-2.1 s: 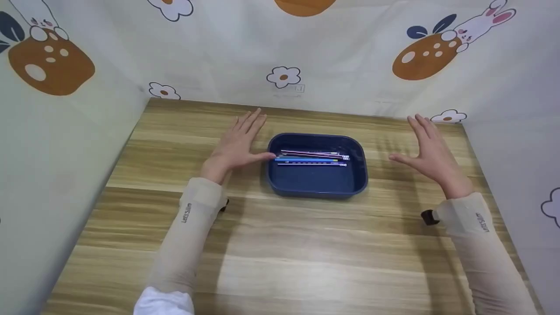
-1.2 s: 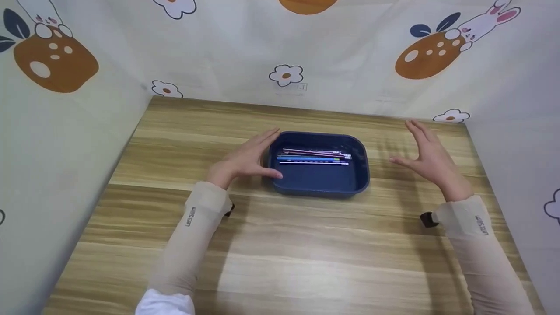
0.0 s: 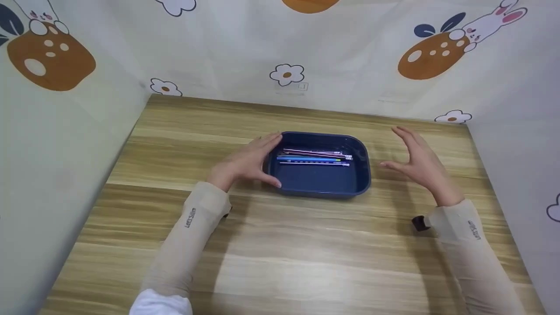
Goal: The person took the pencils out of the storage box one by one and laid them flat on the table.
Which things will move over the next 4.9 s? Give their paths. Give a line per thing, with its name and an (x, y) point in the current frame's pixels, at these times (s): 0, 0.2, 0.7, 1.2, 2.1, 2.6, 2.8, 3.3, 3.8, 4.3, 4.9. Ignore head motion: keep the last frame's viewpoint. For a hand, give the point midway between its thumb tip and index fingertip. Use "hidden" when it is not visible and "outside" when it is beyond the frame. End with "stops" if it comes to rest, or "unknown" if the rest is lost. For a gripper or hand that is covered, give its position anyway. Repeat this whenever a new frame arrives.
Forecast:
right hand: (383, 148) (380, 148) (374, 149) (367, 151) (347, 152) (334, 159) (329, 162) (318, 167) (313, 169) (313, 172) (315, 174)

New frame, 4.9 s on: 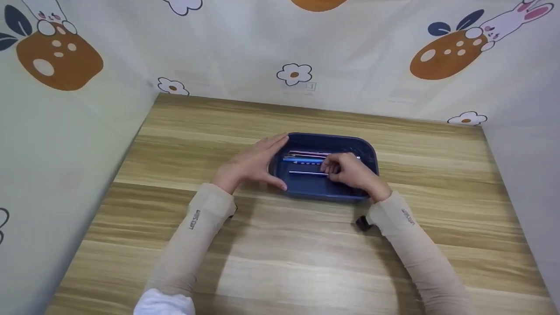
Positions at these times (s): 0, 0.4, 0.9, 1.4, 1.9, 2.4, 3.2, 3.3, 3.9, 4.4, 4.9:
dark blue striped pencil with eraser: (324, 174) (323, 173) (324, 171) (332, 172) (349, 173) (368, 179) (410, 169) (413, 169) (416, 174) (412, 171) (412, 172)
right hand: (322, 176) (321, 176) (326, 175) (334, 176) (351, 177) (369, 183) (408, 172) (412, 171) (415, 177) (411, 173) (409, 174)

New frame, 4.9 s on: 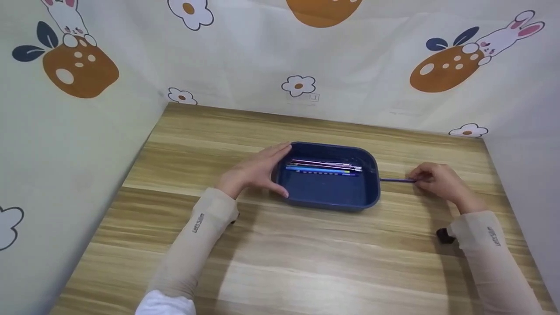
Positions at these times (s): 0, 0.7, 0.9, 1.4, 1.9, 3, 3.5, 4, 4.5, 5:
right hand: (410, 183) (400, 179) (398, 177) (388, 178) (374, 178) (347, 176) (335, 178) (326, 179) (319, 180) (318, 181)

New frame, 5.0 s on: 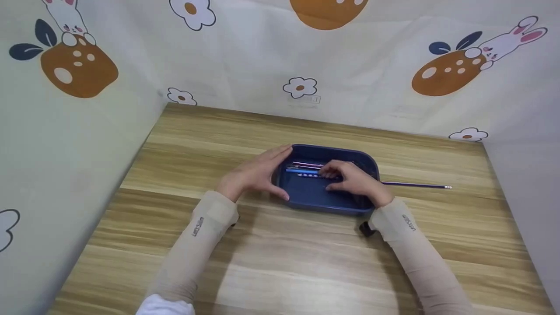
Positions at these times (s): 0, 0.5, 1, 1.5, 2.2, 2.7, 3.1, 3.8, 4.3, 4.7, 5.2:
purple pencil with pale spots: (327, 177) (329, 176) (331, 186) (329, 184) (336, 181) (347, 180) (358, 180) (384, 185) (403, 191) (412, 193) (420, 198)
right hand: (319, 184) (323, 180) (324, 186) (323, 185) (330, 183) (339, 181) (351, 182) (378, 188) (398, 193) (407, 196) (416, 200)

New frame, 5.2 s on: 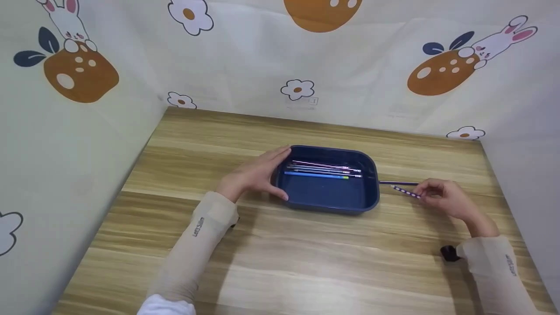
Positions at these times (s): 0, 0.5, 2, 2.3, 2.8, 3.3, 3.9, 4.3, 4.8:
right hand: (414, 199) (415, 205) (411, 197) (408, 195) (399, 192) (391, 189) (379, 185) (369, 184) (358, 183)

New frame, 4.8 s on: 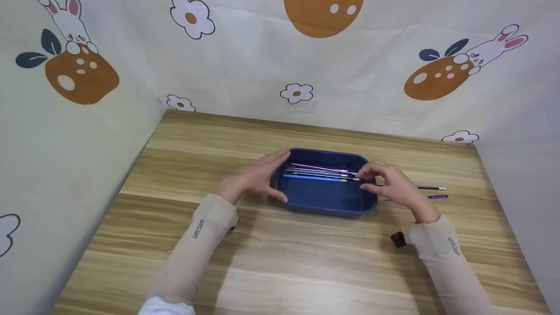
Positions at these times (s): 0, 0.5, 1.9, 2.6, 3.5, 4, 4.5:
right hand: (356, 186) (347, 184) (328, 184) (320, 185) (317, 186) (321, 184) (324, 188)

